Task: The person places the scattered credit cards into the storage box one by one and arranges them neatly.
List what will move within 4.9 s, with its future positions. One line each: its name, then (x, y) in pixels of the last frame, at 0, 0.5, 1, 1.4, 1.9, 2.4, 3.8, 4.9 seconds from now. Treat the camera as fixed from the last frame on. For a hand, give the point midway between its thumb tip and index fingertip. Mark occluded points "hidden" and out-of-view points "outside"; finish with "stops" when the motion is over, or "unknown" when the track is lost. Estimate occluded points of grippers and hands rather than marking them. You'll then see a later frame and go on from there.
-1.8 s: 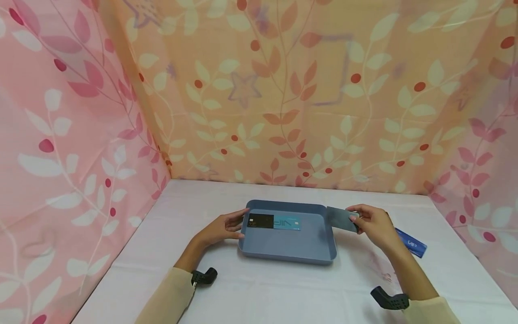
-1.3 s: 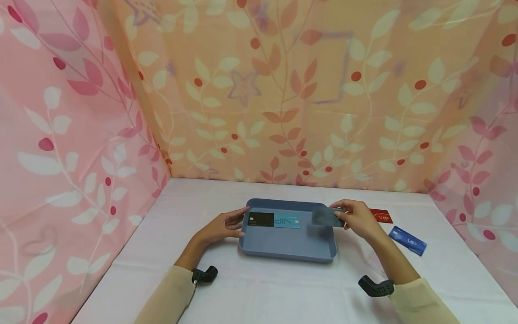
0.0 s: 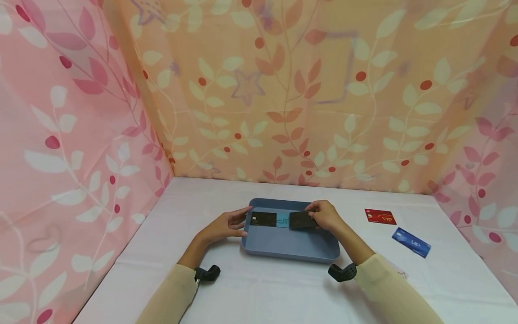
right hand: (307, 214) (307, 214) (307, 215) (308, 216) (307, 218) (310, 220) (324, 216) (356, 236)

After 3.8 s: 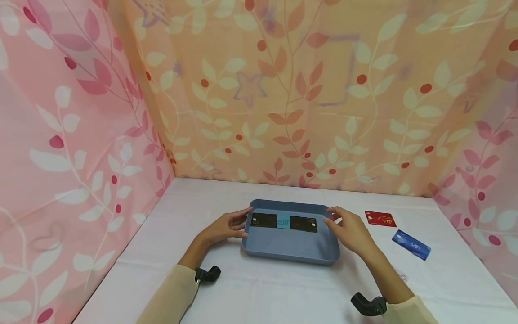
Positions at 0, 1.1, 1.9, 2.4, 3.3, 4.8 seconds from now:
pale pink credit card: (401, 275) (401, 275) (401, 275) (401, 275) (383, 268) (383, 271)
right hand: (325, 217) (356, 237) (369, 248) (376, 260) (383, 275) (384, 279)

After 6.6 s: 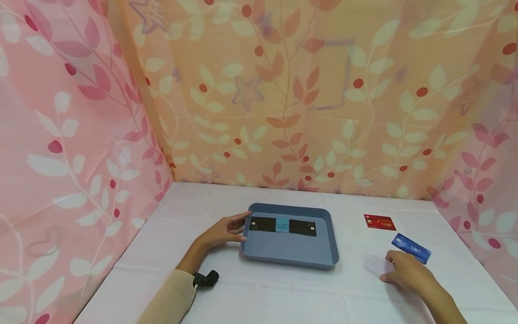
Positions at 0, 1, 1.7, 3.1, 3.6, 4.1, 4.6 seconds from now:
pale pink credit card: (379, 266) (374, 258) (367, 246) (341, 229) (324, 229) (307, 230) (294, 232)
right hand: (382, 274) (382, 259) (377, 246) (348, 227) (329, 226) (313, 226) (298, 228)

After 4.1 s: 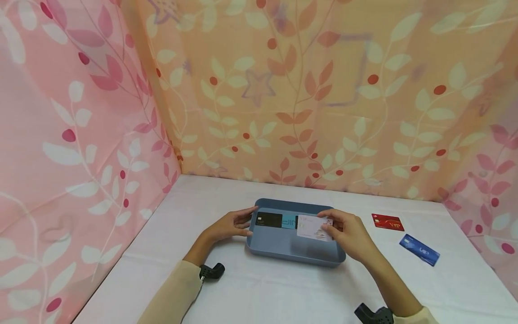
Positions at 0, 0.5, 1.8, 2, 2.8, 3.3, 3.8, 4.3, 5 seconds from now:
pale pink credit card: (314, 228) (301, 229) (271, 235) (269, 235) (266, 236) stops
right hand: (320, 224) (305, 225) (274, 229) (273, 230) (273, 232) (273, 231) (273, 230) (274, 232) (289, 230)

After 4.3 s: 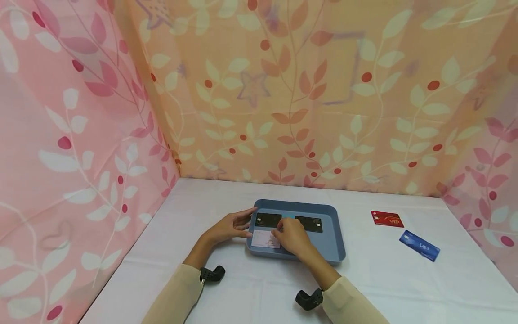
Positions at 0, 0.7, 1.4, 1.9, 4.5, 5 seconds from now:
right hand: (273, 232) (288, 229) (313, 228) (333, 218) unknown

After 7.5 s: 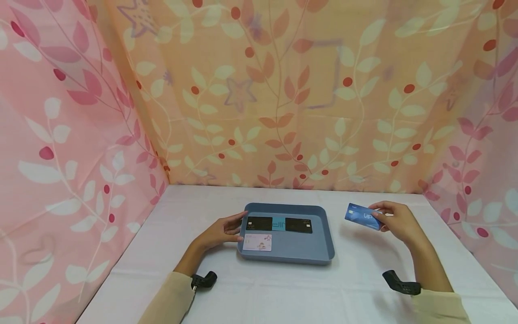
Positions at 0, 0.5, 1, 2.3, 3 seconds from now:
blue VIP card: (363, 216) (355, 215) (344, 219) (300, 237) (288, 240)
right hand: (372, 212) (363, 210) (349, 214) (303, 231) (291, 234)

